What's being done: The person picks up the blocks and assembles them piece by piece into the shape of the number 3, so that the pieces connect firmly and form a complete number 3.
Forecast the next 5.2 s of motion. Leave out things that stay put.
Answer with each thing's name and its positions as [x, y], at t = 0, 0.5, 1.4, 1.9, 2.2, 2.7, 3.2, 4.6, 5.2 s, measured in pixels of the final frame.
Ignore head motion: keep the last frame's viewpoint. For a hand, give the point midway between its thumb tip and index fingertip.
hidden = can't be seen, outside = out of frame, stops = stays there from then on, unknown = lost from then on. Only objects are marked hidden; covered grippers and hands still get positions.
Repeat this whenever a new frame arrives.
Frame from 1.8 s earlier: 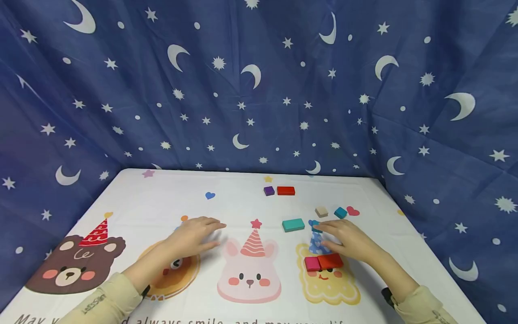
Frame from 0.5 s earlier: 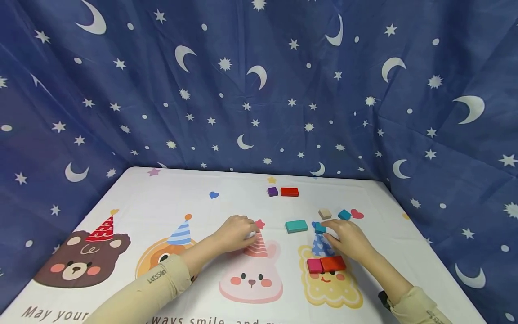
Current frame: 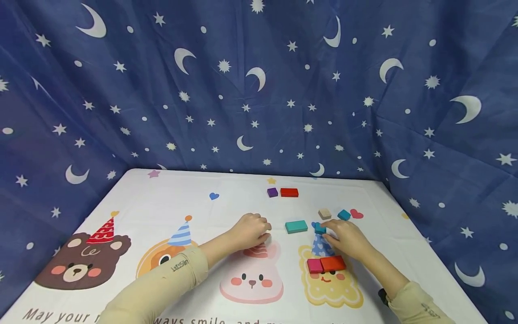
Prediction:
long turquoise block: [296, 227] [296, 227] [296, 227] [297, 227] [297, 227] [297, 227] [296, 226] [273, 224] [261, 225]
small teal-blue block: [321, 229] [321, 229] [321, 229] [321, 228] [320, 228] [320, 228] [320, 227] [310, 229] [296, 229]
left hand: [268, 233] [280, 227] [294, 227] [293, 229] [291, 228] [292, 228] [291, 227] [268, 225] [256, 225]
right hand: [321, 232] [322, 230] [320, 229] [319, 230] [320, 230] [320, 231] [319, 231] [310, 230] [297, 230]

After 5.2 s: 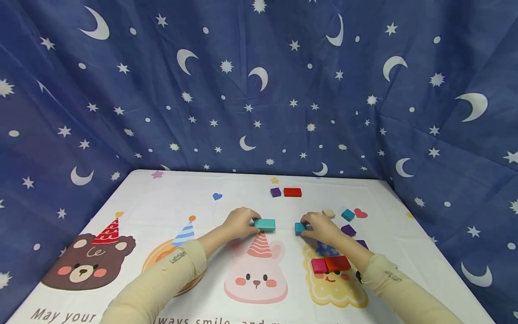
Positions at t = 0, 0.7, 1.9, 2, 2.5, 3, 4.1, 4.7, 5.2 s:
long turquoise block: [265, 225] [251, 224] [249, 220] stops
small teal-blue block: [299, 229] [278, 226] [266, 221] stops
left hand: [259, 225] [246, 224] stops
right hand: [300, 230] [279, 227] [267, 223] [266, 223] [265, 223] [264, 222] [265, 220] [269, 225] [275, 231]

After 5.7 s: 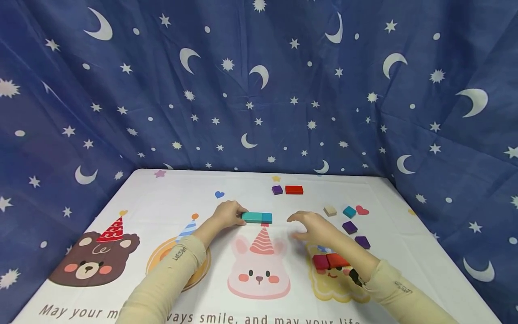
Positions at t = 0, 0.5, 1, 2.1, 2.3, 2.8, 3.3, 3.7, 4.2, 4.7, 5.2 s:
right hand: [289, 230] [310, 231] [337, 214] [353, 226] [352, 228] [352, 223] [353, 211] stops

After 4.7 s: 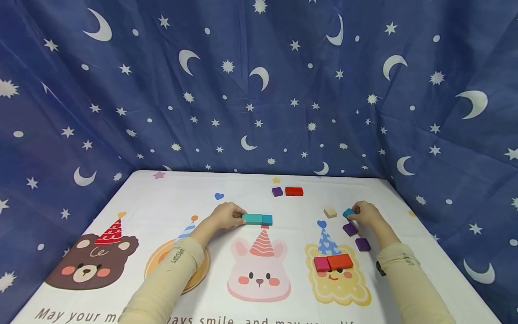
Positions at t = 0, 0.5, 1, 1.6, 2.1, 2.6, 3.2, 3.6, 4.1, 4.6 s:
small teal-blue block: [349, 213] [349, 213] [344, 210] [330, 208] [321, 204] [306, 202] [290, 201] [281, 207] [277, 209] [273, 211]
right hand: [351, 215] [352, 215] [346, 211] [331, 209] [322, 204] [306, 203] [289, 202] [281, 208] [276, 211] [274, 212]

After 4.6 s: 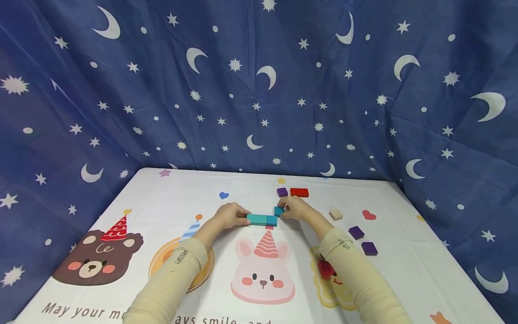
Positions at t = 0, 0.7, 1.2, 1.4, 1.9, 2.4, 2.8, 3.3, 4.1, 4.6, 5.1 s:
right hand: [279, 213] [278, 214] [279, 214] [279, 213] [278, 214] [276, 213] [277, 213] [279, 213] [289, 213] [295, 213] [301, 209]

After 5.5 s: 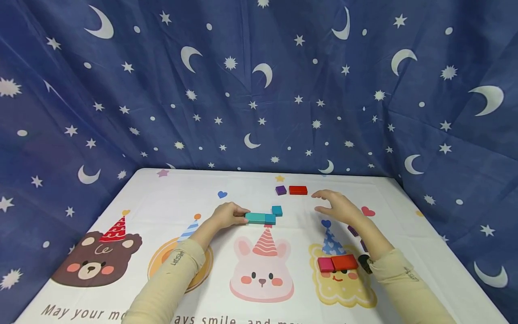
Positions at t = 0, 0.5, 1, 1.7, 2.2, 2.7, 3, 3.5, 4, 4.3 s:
small purple block: [352, 231] [352, 231] [352, 231] [352, 231] [352, 231] [355, 230] [355, 229] [343, 222] [335, 222] [327, 221]
right hand: [313, 203] [332, 209] [348, 225] [359, 232] [356, 232] [357, 233] [356, 232] [344, 224] [334, 223] [327, 222]

